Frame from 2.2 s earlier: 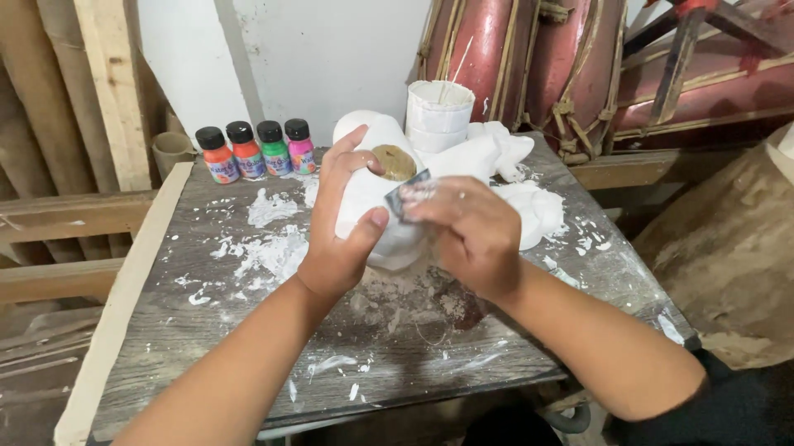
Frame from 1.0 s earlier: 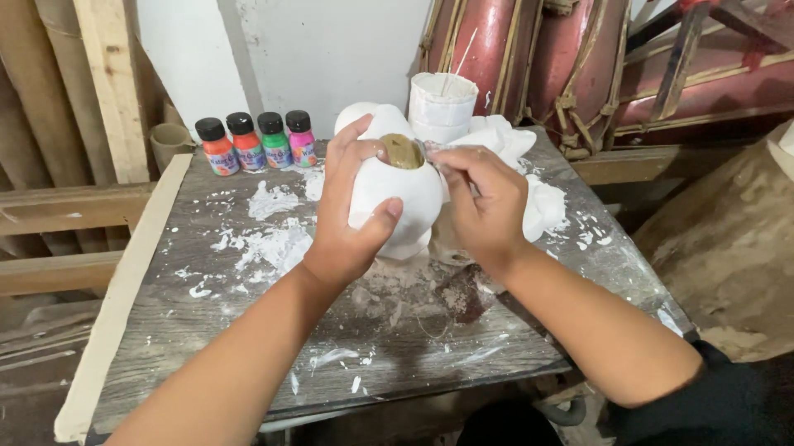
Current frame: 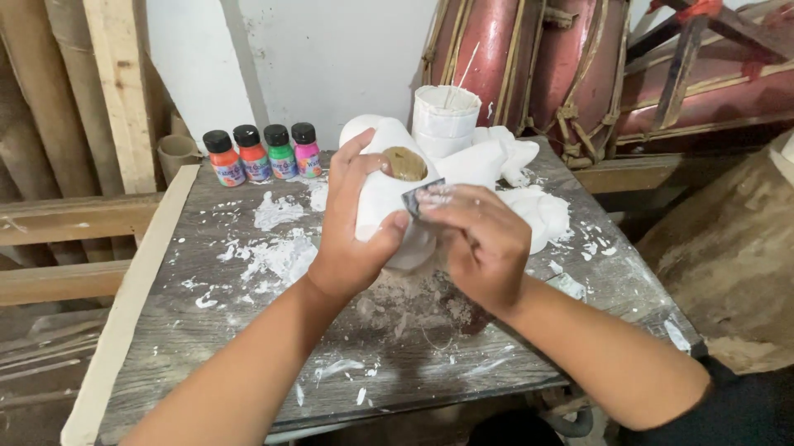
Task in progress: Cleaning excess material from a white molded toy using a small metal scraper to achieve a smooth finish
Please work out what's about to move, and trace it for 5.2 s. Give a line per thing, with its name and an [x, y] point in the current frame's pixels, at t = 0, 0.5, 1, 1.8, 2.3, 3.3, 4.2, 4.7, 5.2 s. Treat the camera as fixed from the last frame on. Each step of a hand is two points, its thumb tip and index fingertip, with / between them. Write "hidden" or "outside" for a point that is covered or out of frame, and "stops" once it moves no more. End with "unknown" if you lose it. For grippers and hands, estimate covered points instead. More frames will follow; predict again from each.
small gray scraper: [422, 198] [440, 170] [440, 164] [426, 190] [426, 188] [438, 168] [438, 164] [417, 194] [426, 184]
left hand: [406, 218]/[392, 172] [410, 221]/[394, 173] [413, 219]/[397, 172] [414, 216]/[390, 172] [401, 212]/[383, 170] [396, 218]/[386, 175] [400, 218]/[390, 175] [398, 221]/[393, 177] [378, 211]/[361, 153]
right hand: [441, 207]/[423, 212] [455, 183]/[436, 184] [456, 172]/[443, 173] [424, 207]/[429, 202] [444, 196]/[426, 198] [455, 171]/[440, 170] [456, 171]/[446, 167] [444, 200]/[425, 203] [450, 194]/[431, 193]

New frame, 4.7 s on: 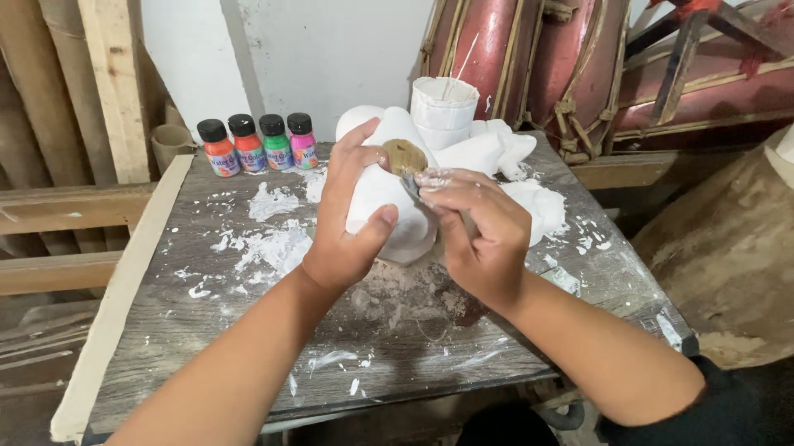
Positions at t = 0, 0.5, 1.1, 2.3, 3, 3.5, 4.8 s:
small gray scraper: [414, 186] [423, 176] [420, 187] [427, 169] [426, 166] [425, 168] [434, 164]
left hand: [395, 212]/[390, 168] [374, 202]/[359, 144] [408, 210]/[376, 164] [390, 191]/[377, 157] [383, 169]/[371, 154] [402, 186]/[392, 162] [391, 180]/[381, 159]
right hand: [442, 192]/[422, 194] [448, 186]/[429, 185] [433, 204]/[430, 192] [445, 184]/[428, 172] [449, 172]/[424, 172] [450, 174]/[421, 181] [459, 173]/[432, 171]

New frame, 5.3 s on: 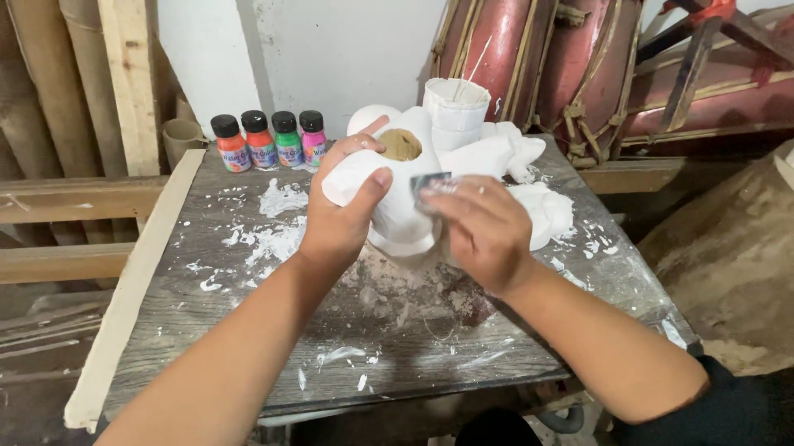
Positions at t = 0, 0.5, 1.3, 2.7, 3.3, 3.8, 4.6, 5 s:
white molded toy torso: [393, 182] [399, 180] [393, 182] [394, 179] [390, 181] [394, 181] [405, 195] [419, 197]
small gray scraper: [428, 188] [411, 218] [422, 200] [435, 176] [431, 181] [438, 167] [434, 190] [454, 159]
left hand: [393, 171]/[383, 150] [395, 169]/[389, 148] [390, 169]/[382, 152] [383, 158]/[374, 140] [386, 160]/[376, 144] [383, 162]/[376, 145] [406, 187]/[399, 163] [414, 194]/[409, 172]
right hand: [439, 201]/[416, 205] [409, 248]/[404, 239] [431, 213]/[409, 215] [451, 191]/[425, 191] [441, 197]/[414, 198] [447, 180]/[428, 180] [453, 192]/[426, 196] [467, 169]/[440, 173]

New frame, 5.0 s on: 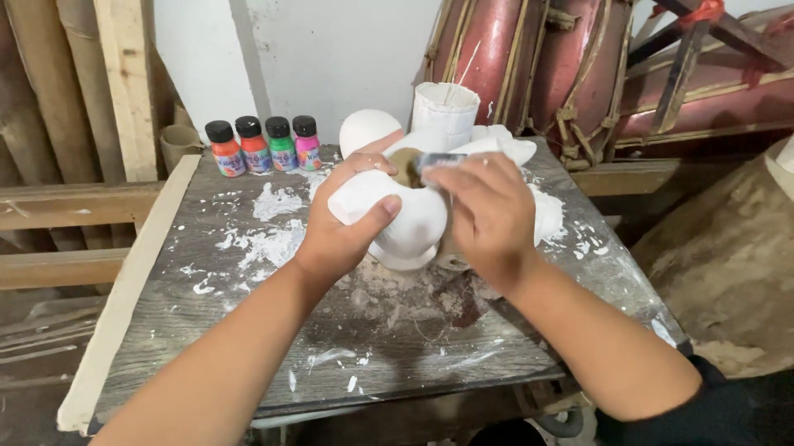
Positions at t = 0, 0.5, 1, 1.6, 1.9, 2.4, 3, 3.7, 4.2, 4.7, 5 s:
white molded toy torso: [402, 202] [402, 203] [403, 203] [399, 202] [393, 198] [396, 197] [384, 187] [399, 195] [401, 194] [402, 193] [398, 185]
small gray scraper: [435, 165] [434, 162] [436, 153] [432, 164] [431, 168] [430, 156] [424, 159] [456, 164] [452, 166] stops
left hand: [396, 199]/[393, 177] [399, 199]/[395, 175] [399, 201]/[393, 177] [398, 199]/[393, 174] [395, 196]/[390, 171] [394, 194]/[389, 171] [375, 177]/[372, 159] [402, 220]/[354, 129] [413, 240]/[366, 145] [370, 199]/[342, 130] [356, 171]/[296, 125]
right hand: [448, 174]/[422, 178] [452, 170]/[427, 175] [454, 171]/[432, 173] [456, 177]/[427, 176] [455, 181]/[426, 181] [456, 165]/[432, 163] [444, 168]/[425, 166] [467, 153]/[465, 149] [459, 167]/[455, 158] stops

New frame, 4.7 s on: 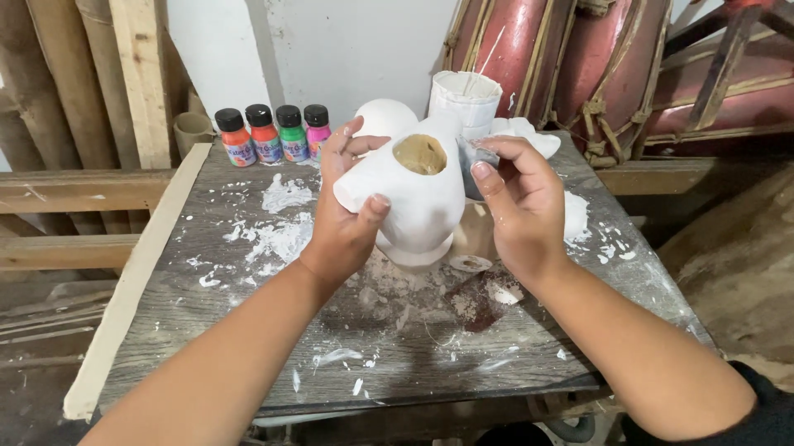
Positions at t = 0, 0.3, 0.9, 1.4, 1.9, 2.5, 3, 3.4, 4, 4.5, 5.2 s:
white molded toy torso: [414, 191] [411, 182] [403, 179] stops
small gray scraper: [474, 166] [469, 169] [458, 176] [435, 174] [407, 211] [432, 180] [432, 177] [391, 243] [387, 250] [399, 233] [403, 225]
left hand: [379, 196]/[353, 121] [366, 166]/[304, 115] [420, 191]/[373, 129] [392, 175]/[375, 131] [388, 161]/[369, 152] stops
right hand: [480, 164]/[478, 154] [477, 168]/[473, 158] [459, 176]/[460, 163] [457, 187]/[441, 176] [416, 229]/[403, 227] [441, 195]/[424, 199] [448, 186]/[432, 188] [389, 258]/[382, 258] [393, 263]/[384, 264] [406, 248]/[398, 245] [404, 247]/[392, 236]

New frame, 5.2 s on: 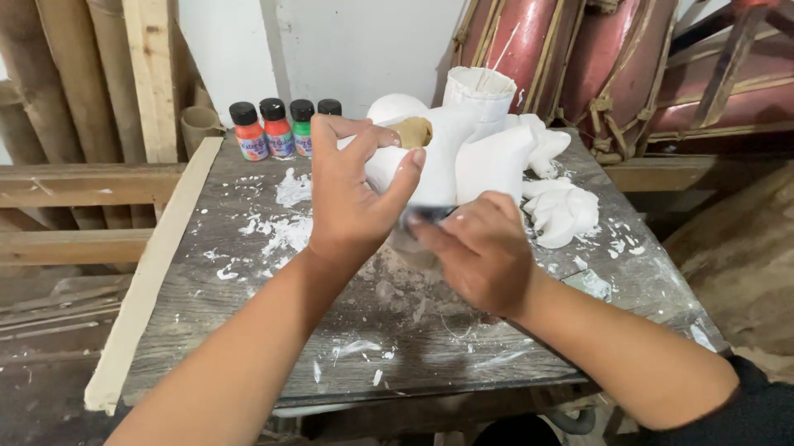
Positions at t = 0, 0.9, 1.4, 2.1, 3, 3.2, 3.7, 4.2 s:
small gray scraper: [424, 217] [430, 219] [435, 212] [408, 237] [519, 153] [520, 143] [527, 135] [427, 216]
right hand: [425, 238]/[413, 228] [427, 246]/[414, 235] [442, 236]/[419, 224] [407, 248]/[399, 249] [521, 152]/[512, 149] [525, 137]/[524, 128] [533, 124]/[535, 117] [440, 218]/[433, 227]

